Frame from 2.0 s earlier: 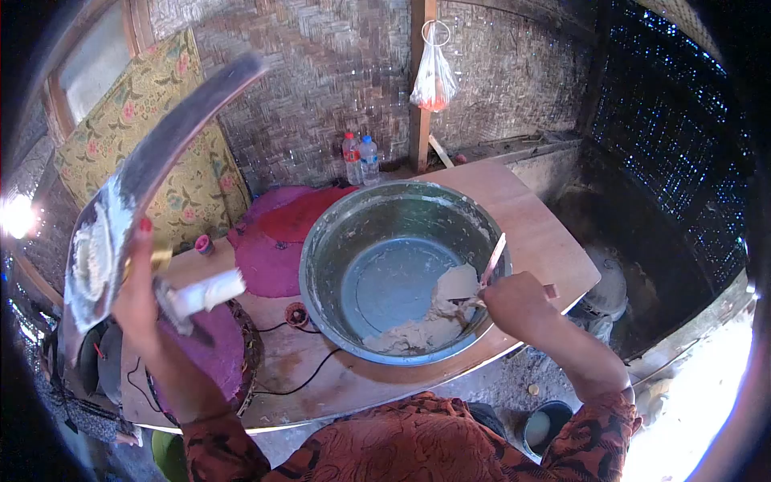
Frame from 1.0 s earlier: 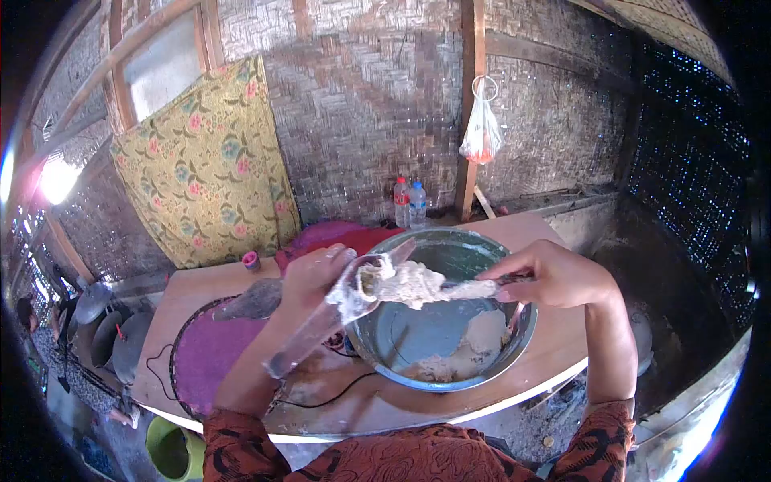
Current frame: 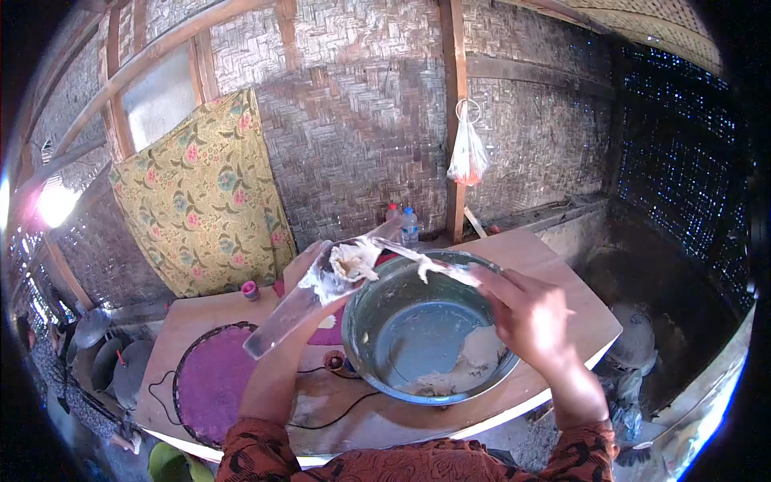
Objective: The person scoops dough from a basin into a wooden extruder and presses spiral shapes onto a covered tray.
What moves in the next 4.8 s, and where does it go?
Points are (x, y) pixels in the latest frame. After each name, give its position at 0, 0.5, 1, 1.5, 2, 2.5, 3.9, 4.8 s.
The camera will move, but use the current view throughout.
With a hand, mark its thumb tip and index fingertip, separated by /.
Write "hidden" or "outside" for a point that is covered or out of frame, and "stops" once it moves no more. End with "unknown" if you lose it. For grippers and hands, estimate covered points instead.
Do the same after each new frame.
wooden extruder barrel with brass nozzle: (335, 272) (372, 266) (388, 299) (151, 252) (250, 368) (239, 410) (152, 388) (164, 386)
wooden extruder plunger with white piston: (274, 317) (289, 315) (284, 292) (237, 300) (347, 349) (212, 368) (153, 368) (167, 371)
wooden-handled dough knife: (440, 266) (419, 286) (405, 299) (510, 348) (482, 366) stops
left hand: (372, 272)/(351, 261) (368, 256)/(358, 240) (387, 288)/(375, 271) (173, 246)/(175, 237) (266, 365)/(260, 356) (251, 423)/(262, 410) (134, 344)/(137, 341) (138, 335)/(143, 334)
right hand: (489, 300)/(476, 273) (437, 312)/(435, 296) (441, 321)/(421, 295) (454, 368)/(445, 356) (343, 400)/(343, 379) (240, 398)/(216, 356) (153, 381)/(173, 403) (179, 389)/(195, 410)

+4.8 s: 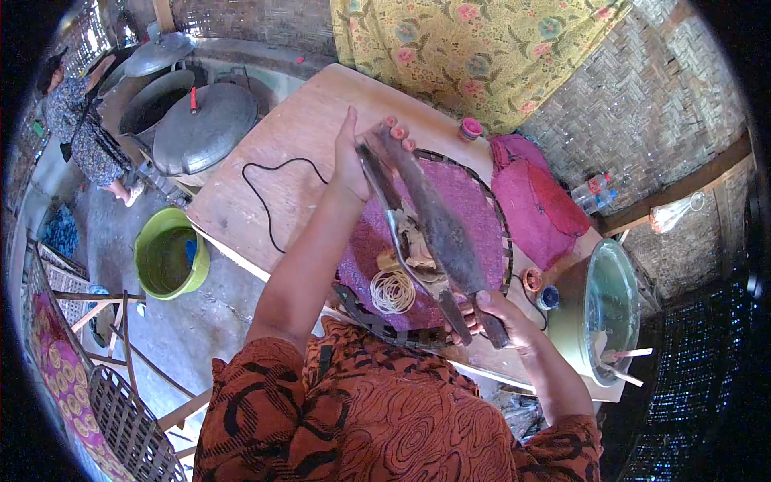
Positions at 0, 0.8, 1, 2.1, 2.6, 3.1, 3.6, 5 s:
wooden extruder barrel with brass nozzle: (407, 251) (485, 280) (488, 270) (508, 269) (525, 267) (518, 268) (526, 239) (509, 220)
wooden extruder plunger with white piston: (446, 235) (516, 266) (518, 260) (529, 256) (549, 259) (539, 262) (543, 232) (523, 210)
left hand: (350, 108)/(389, 122) (420, 143)/(452, 159) (427, 134)/(459, 149) (470, 157)/(488, 175) (485, 143)/(504, 161) (478, 154)/(494, 174) (481, 115)/(499, 142) (467, 111)/(480, 136)
right hand: (483, 292)/(451, 312) (554, 306)/(522, 338) (552, 302)/(525, 332) (561, 292)/(537, 326) (577, 291)/(553, 320) (563, 295)/(545, 318) (571, 260)/(546, 297) (546, 237)/(538, 272)

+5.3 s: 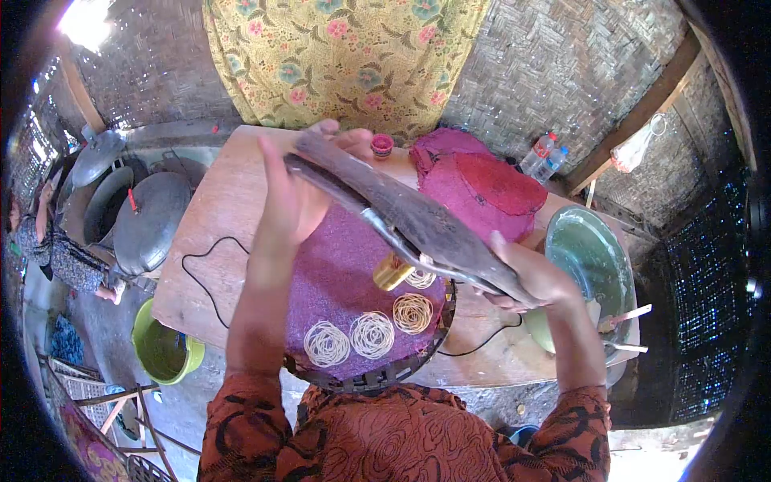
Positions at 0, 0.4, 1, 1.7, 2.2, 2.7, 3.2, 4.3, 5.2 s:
wooden extruder barrel with brass nozzle: (395, 245) (275, 364) (163, 393) (403, 405) (628, 332) (654, 274) (629, 249) (615, 259) (666, 267)
wooden extruder plunger with white piston: (419, 219) (280, 340) (161, 379) (401, 400) (716, 311) (662, 275) (624, 282) hidden hidden
wooden-handled dough knife: (622, 347) (622, 347) (622, 347) (622, 347) (622, 347) (622, 347) (622, 341) (609, 319) (698, 324)
left hand: (274, 129)/(343, 127) (296, 359)/(287, 329) (185, 385)/(177, 379) (416, 422)/(433, 402) (624, 351)/(634, 336) (661, 277)/(666, 253) (635, 260)/(641, 254) (626, 277)/(627, 256) (673, 278)/(678, 267)
right hand: (494, 232)/(486, 292) (437, 253)/(423, 242) (430, 262)/(418, 246) (476, 359)/(465, 364) (704, 317)/(725, 291) (685, 290)/(682, 279) (633, 348)/(628, 345) (621, 327)/(614, 319) (703, 339)/(697, 325)

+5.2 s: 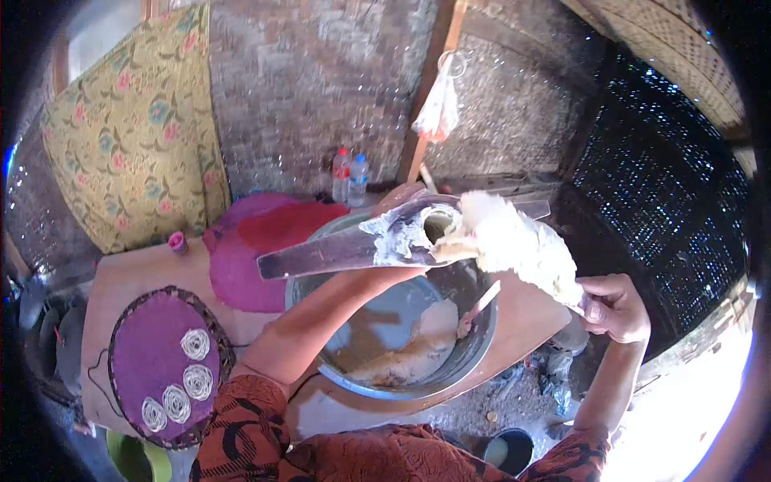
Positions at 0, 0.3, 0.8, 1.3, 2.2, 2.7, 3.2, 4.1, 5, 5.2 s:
wooden extruder barrel with brass nozzle: (422, 233) (477, 238) (404, 237) (398, 205) (265, 153) (152, 283) (149, 393) (85, 372) (71, 371) (76, 375)
wooden extruder plunger with white piston: hidden (323, 180) (261, 235) (261, 235) (261, 237) (279, 377) (132, 355) (81, 344) (67, 353) (72, 355)
wooden-handled dough knife: (557, 289) (567, 257) (525, 282) (522, 199) (455, 355) (462, 360) stops
left hand: (456, 240)/(453, 219) (481, 218)/(481, 199) (414, 225)/(402, 211) (418, 210)/(405, 179) (304, 154)/(285, 126) (171, 296)/(173, 288) (165, 403)/(163, 382) (45, 323)/(50, 314) (43, 332)/(45, 331) (50, 340)/(51, 337)
right hand: (591, 308)/(566, 286) (597, 289)/(597, 257) (579, 318)/(573, 283) (527, 290)/(539, 247) (475, 350)/(475, 338) (320, 348)/(262, 389) (147, 403)/(133, 329) (101, 348)/(123, 384) (78, 360)/(99, 384) (86, 362)/(106, 387)

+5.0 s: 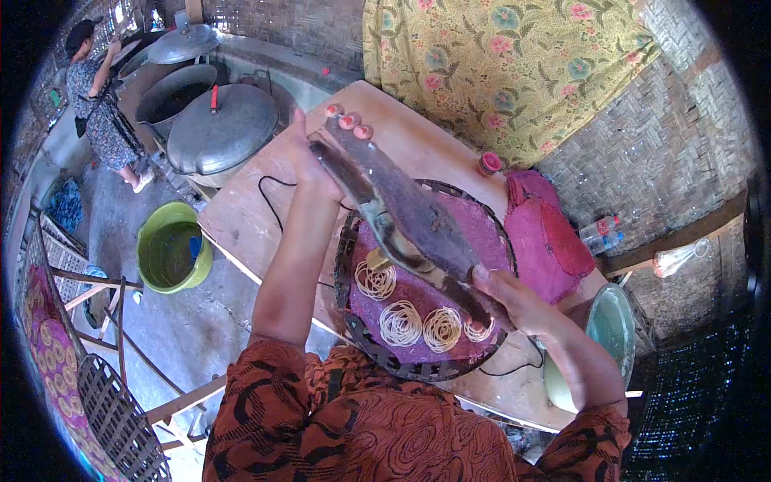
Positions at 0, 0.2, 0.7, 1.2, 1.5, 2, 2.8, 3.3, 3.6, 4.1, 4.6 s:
wooden extruder barrel with brass nozzle: (393, 245) (394, 254) (394, 223) (400, 194) (407, 183) (400, 193) (436, 174) (442, 179) (451, 187) (449, 175) (479, 355)
wooden extruder plunger with white piston: (419, 219) (424, 228) (426, 201) (426, 175) (434, 168) (422, 181) (456, 163) (459, 166) (465, 171) (472, 158) (484, 359)
left hand: (305, 109)/(329, 117) (309, 130)/(335, 137) (324, 90)/(348, 106) (319, 90)/(339, 100) (324, 81)/(343, 91) (324, 102)/(341, 115) (359, 85)/(383, 94) (360, 79)/(382, 95) (373, 98)/(390, 113) (383, 103)/(419, 100) (475, 374)/(488, 368)
right hand: (481, 269)/(470, 311) (484, 277)/(473, 318) (473, 244)/(447, 277) (474, 202)/(469, 249) (480, 193)/(477, 236) (461, 204)/(464, 237) (498, 179)/(502, 225) (498, 183)/(505, 224) (502, 187)/(508, 225) (524, 192)/(507, 236) (541, 322)/(529, 316)

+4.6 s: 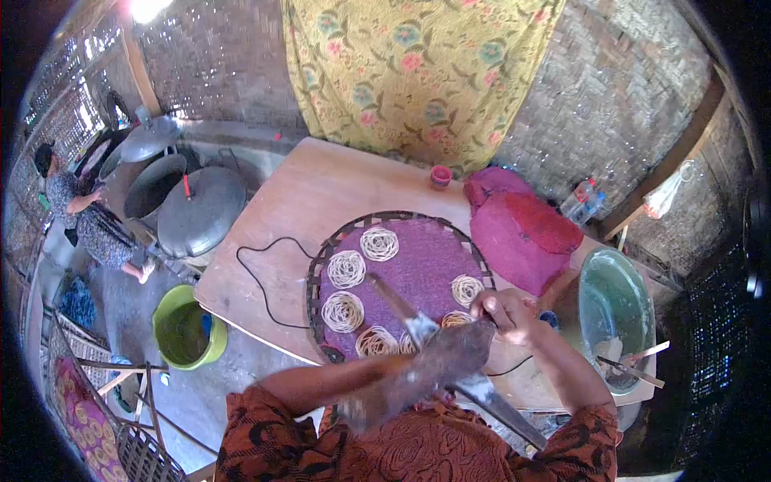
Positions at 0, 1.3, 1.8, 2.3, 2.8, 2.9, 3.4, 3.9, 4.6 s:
wooden extruder barrel with brass nozzle: (448, 359) (655, 278) (634, 286) (635, 287) (629, 286) (632, 279) (683, 318) (686, 299) (699, 296)
wooden extruder plunger with white piston: (436, 361) (653, 307) (642, 304) (640, 305) (638, 307) (639, 307) (673, 285) (669, 277) (678, 302)
wooden-handled dough knife: (631, 371) (631, 371) (626, 348) (619, 352) (625, 348) (641, 346) (711, 344) (721, 350) (709, 337)
left hand: (447, 378)/(464, 370) (657, 295)/(665, 287) (638, 300)/(644, 280) (642, 300)/(643, 278) (636, 300)/(642, 279) (639, 295)/(645, 278) (687, 318)/(693, 307) (690, 296)/(694, 287) (704, 298)/(709, 283)
right hand: (483, 315)/(477, 311) (635, 370)/(636, 368) (634, 354)/(622, 349) (631, 359)/(620, 354) (634, 350)/(625, 347) (652, 350)/(645, 347) (711, 359)/(713, 352) (712, 380)/(717, 367) (692, 356)/(707, 338)

